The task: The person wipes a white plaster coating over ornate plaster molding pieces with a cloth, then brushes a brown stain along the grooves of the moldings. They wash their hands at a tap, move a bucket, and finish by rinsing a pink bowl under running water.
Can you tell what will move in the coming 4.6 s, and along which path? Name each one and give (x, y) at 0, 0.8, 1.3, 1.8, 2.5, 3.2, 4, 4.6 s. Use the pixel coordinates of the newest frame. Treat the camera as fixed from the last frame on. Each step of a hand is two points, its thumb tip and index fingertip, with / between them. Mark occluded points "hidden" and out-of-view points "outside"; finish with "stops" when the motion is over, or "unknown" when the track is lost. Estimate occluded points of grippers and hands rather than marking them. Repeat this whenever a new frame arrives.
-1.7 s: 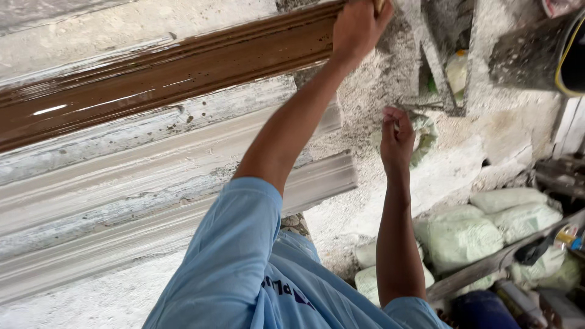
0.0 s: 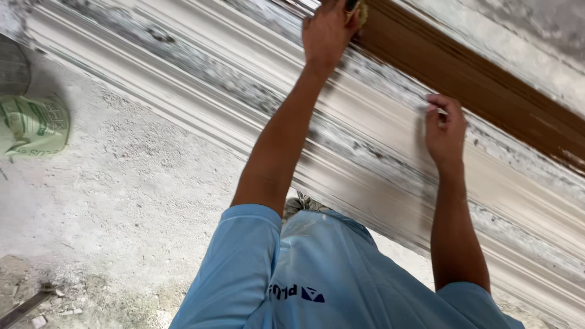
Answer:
yellow-bristled brush: (356, 11) outside outside hidden hidden hidden hidden hidden
left hand: (359, 6)/outside outside outside unknown
right hand: (431, 104)/(429, 97) (296, 33)/(297, 28) (288, 56)/(290, 53) (193, 32)/(192, 35) (224, 74)/(226, 80) outside outside outside

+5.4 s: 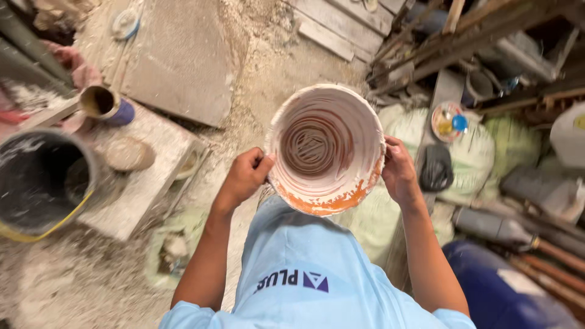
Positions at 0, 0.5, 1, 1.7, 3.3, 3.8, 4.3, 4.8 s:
plaster-coated orange bucket: (324, 149) outside outside (314, 73) (260, 75) stops
pink plastic dipper bowl: hidden outside outside hidden hidden (240, 33) stops
left hand: (275, 154)/(266, 167) (272, 56)/(269, 75) (266, 11)/(273, 23) (365, 83)/(370, 97) unknown
right hand: (398, 149)/(383, 136) outside outside outside/(292, 13) (249, 10)/(238, 11) (225, 12)/(221, 8) (223, 3)/(215, 8) outside/(220, 4)

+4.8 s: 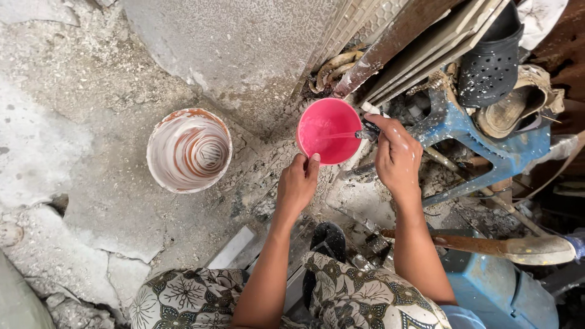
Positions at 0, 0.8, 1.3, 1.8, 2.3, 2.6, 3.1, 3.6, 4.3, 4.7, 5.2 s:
right hand: (386, 131)/(370, 116) (395, 136)/(377, 121) stops

